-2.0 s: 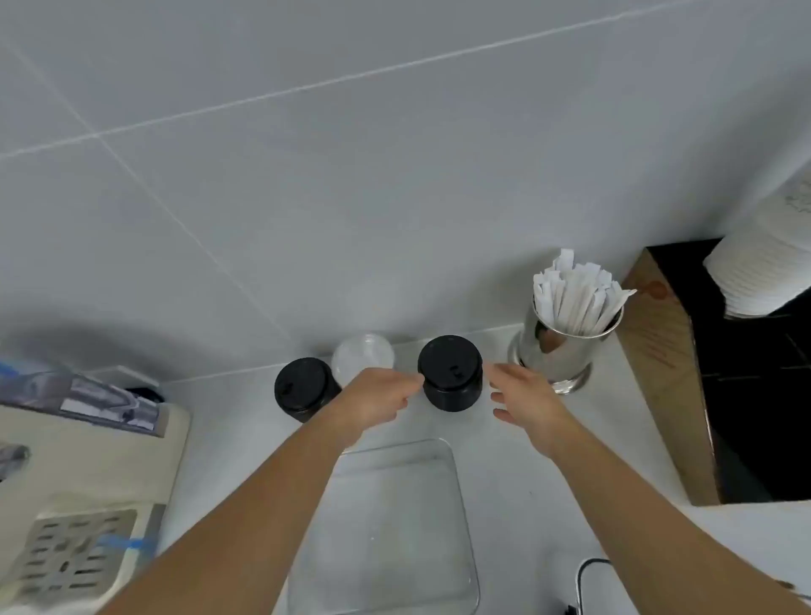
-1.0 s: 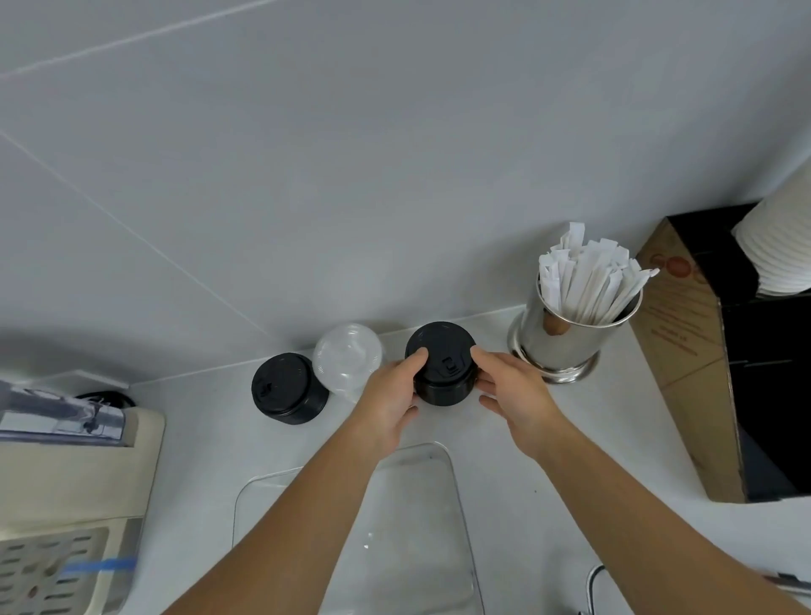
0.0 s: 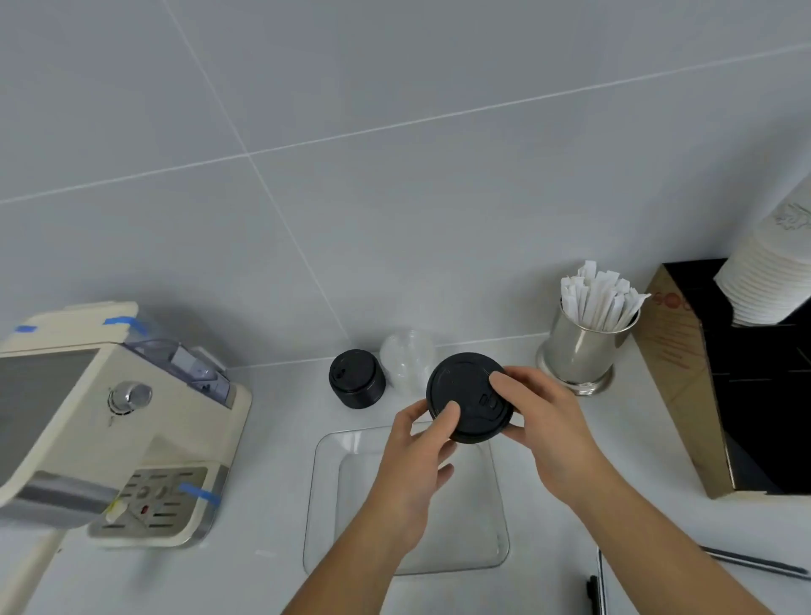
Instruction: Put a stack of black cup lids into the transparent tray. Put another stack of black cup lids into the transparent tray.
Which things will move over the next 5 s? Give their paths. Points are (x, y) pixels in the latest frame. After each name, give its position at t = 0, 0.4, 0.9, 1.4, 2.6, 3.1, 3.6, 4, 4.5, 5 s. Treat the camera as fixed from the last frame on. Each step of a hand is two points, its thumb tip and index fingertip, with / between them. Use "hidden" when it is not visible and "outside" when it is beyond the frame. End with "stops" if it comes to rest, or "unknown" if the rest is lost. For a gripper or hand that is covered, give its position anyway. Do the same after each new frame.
stack of black cup lids: (469, 397) (438, 454) (409, 481) (403, 488) (452, 467) (454, 467) (446, 467) stops
left hand: (458, 406)/(444, 399) (429, 453)/(418, 445) (396, 483)/(397, 474) (421, 489)/(378, 461) (425, 471)/(442, 460) (427, 473)/(442, 462) (406, 479)/(411, 468) (351, 460)/(362, 456) (302, 407)/(311, 405) (333, 378)/(329, 378)
right hand: (491, 380)/(487, 376) (455, 431)/(453, 425) (425, 456)/(423, 446) (418, 523)/(412, 484) (508, 488)/(498, 494) (501, 487)/(476, 476) (507, 456)/(502, 442) (479, 422)/(471, 413) (383, 394)/(397, 396) (359, 392)/(360, 392)

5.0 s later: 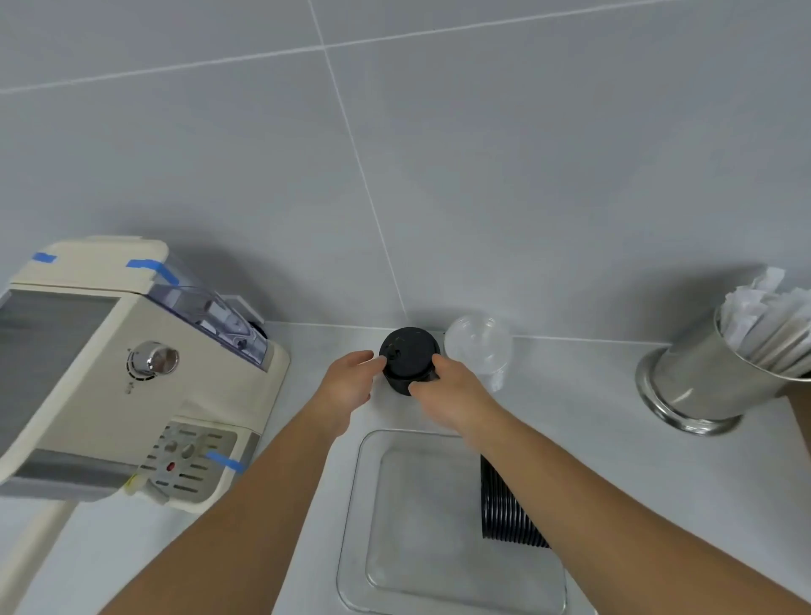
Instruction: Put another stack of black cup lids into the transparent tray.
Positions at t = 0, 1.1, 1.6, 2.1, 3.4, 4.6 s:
stack of black cup lids: (409, 359) (393, 355) (406, 361) (490, 447) (513, 564) (529, 566)
left hand: (387, 360)/(381, 358) (379, 361)/(370, 353) (383, 390)/(373, 355) (462, 527)/(441, 430) (497, 541)/(502, 539) (524, 558)/(524, 565)
right hand: (418, 386)/(418, 383) (422, 375)/(400, 359) (451, 373)/(454, 340) (539, 500)/(533, 412) outside/(529, 524) (613, 580)/(585, 589)

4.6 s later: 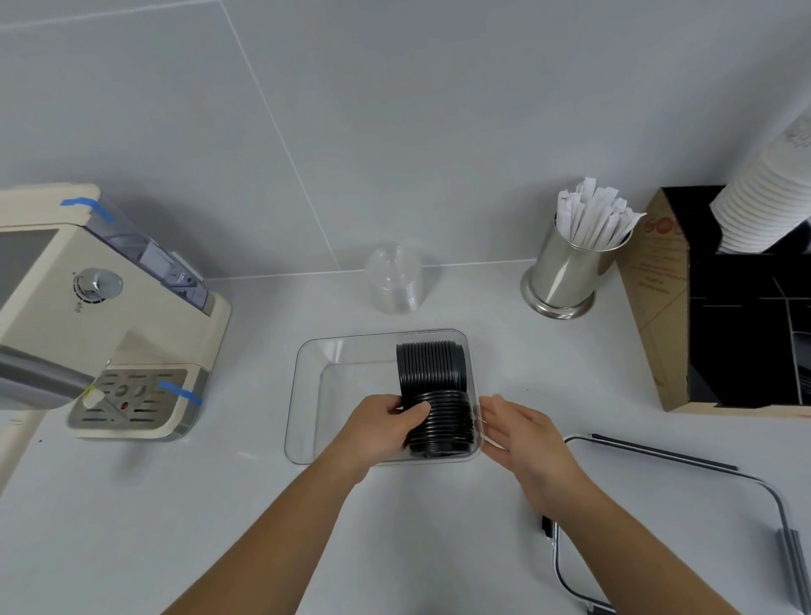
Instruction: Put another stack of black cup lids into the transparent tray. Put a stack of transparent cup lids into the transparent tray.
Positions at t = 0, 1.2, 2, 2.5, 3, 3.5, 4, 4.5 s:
stack of transparent cup lids: (394, 278) (394, 278) (395, 275) (396, 276) (391, 260) (344, 296) (320, 374) (323, 393)
left hand: (428, 405)/(429, 412) (352, 281)/(353, 290) (381, 273)/(385, 280) (380, 272)/(383, 278) (372, 257)/(372, 268) (313, 306)/(317, 306) (319, 407)/(327, 400) (291, 385)/(315, 396)
right hand: (486, 402)/(468, 411) (458, 271)/(450, 273) (409, 268)/(407, 275) (412, 271)/(410, 276) (409, 252)/(410, 256) (370, 285)/(362, 280) (335, 354)/(321, 348) (334, 367)/(323, 367)

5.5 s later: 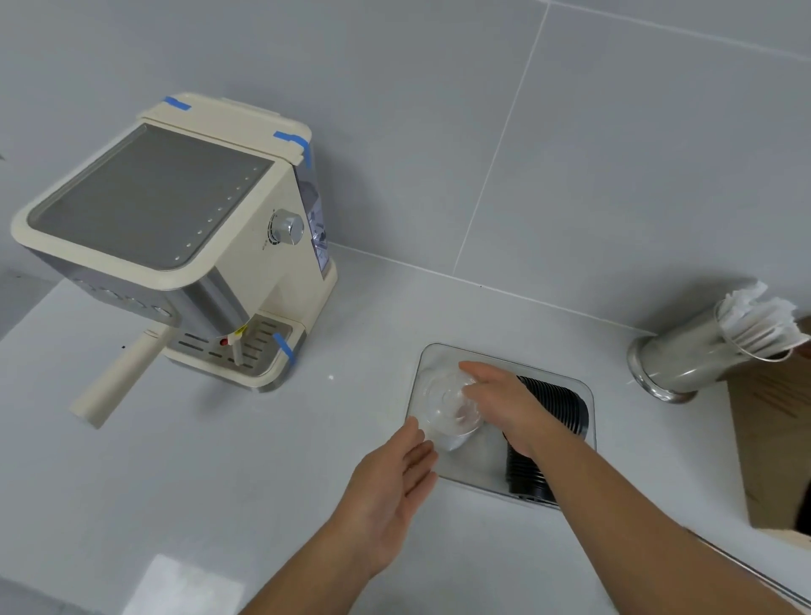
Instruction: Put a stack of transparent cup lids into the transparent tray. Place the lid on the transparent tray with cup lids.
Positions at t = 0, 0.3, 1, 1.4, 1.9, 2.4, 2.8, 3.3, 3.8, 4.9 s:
stack of black cup lids: (528, 473) (528, 473) (528, 473) (528, 473) (528, 473) (526, 464) (539, 466) (532, 465) (546, 464) (546, 464)
stack of transparent cup lids: (447, 407) (446, 410) (445, 412) (452, 394) (453, 390) stops
clear tray lid with black latches: (735, 590) (735, 590) (735, 590) (735, 590) (735, 590) (735, 590) (735, 590) (735, 590) (735, 590) outside
left hand: (417, 426)/(430, 438) (395, 455)/(401, 464) (417, 432)/(424, 415) (413, 438)/(425, 419) (413, 438)/(422, 417) (414, 433)/(429, 411) (416, 427)/(428, 403) (416, 429)/(429, 405) (410, 425)/(408, 428) (675, 609)/(665, 610)
right hand: (468, 396)/(457, 366) (479, 415)/(466, 393) (451, 430)/(453, 409) (458, 402)/(459, 395) (458, 399)/(452, 390) (517, 450)/(522, 421) (539, 484)/(545, 433) (543, 446)/(562, 409) (605, 465)/(611, 426) outside

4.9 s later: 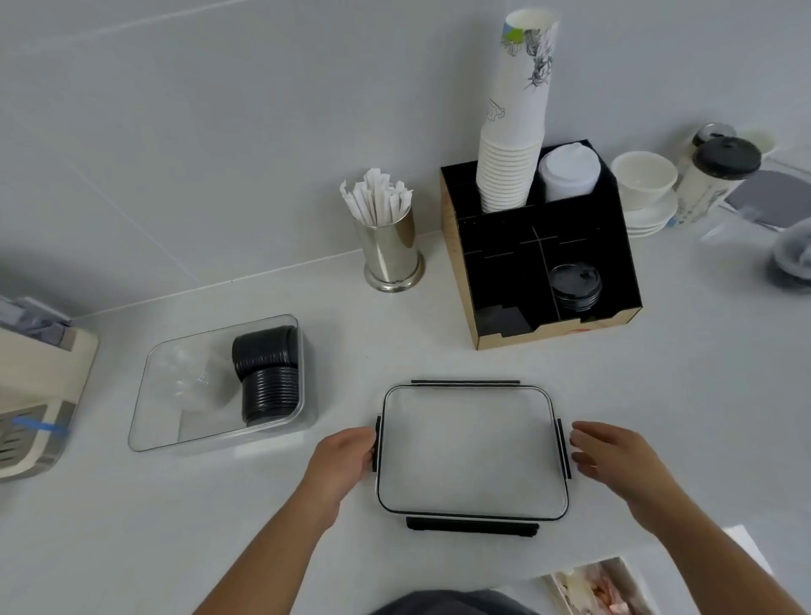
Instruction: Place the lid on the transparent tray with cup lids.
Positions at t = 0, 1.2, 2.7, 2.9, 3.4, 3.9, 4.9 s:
clear tray lid with black latches: (471, 453) (435, 401) (165, 374) (176, 369) (203, 372) (218, 379) (221, 380)
left hand: (379, 443)/(377, 448) (330, 408)/(333, 397) (35, 408)/(20, 384) (51, 401)/(43, 375) (118, 383)/(106, 368) (140, 386)/(130, 368) (139, 391)/(116, 380)
right hand: (574, 444)/(577, 455) (545, 374)/(529, 385) (269, 344)/(273, 322) (272, 342)/(279, 316) (296, 353)/(292, 330) (290, 359)/(300, 338) (294, 358)/(316, 327)

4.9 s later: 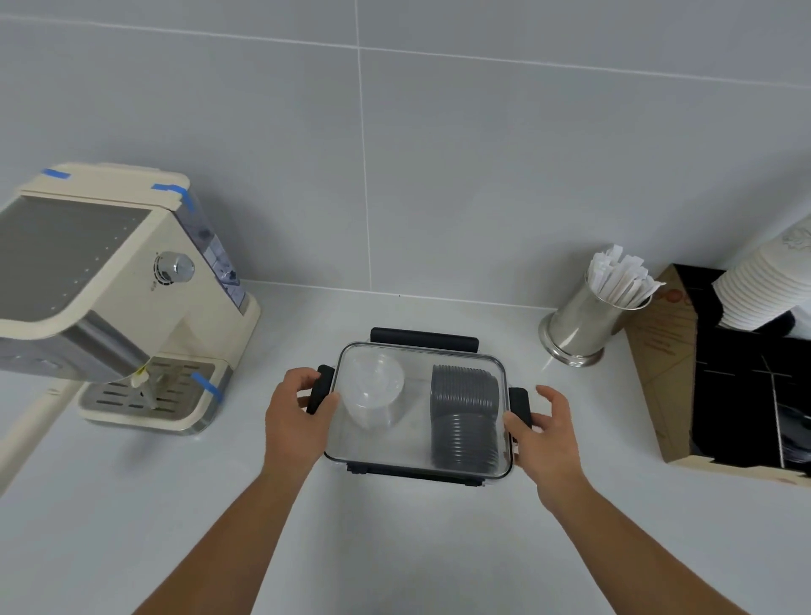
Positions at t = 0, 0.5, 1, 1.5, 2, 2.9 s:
left hand: (339, 393)/(320, 375) (336, 396)/(336, 388) (337, 395)/(337, 386) (380, 435)/(372, 404) (397, 485)/(392, 407) (397, 478)/(389, 417)
right hand: (506, 414)/(530, 388) (508, 415)/(506, 417) (507, 413)/(507, 410) (490, 392)/(496, 362) (462, 356)/(459, 346) (459, 349)/(452, 351)

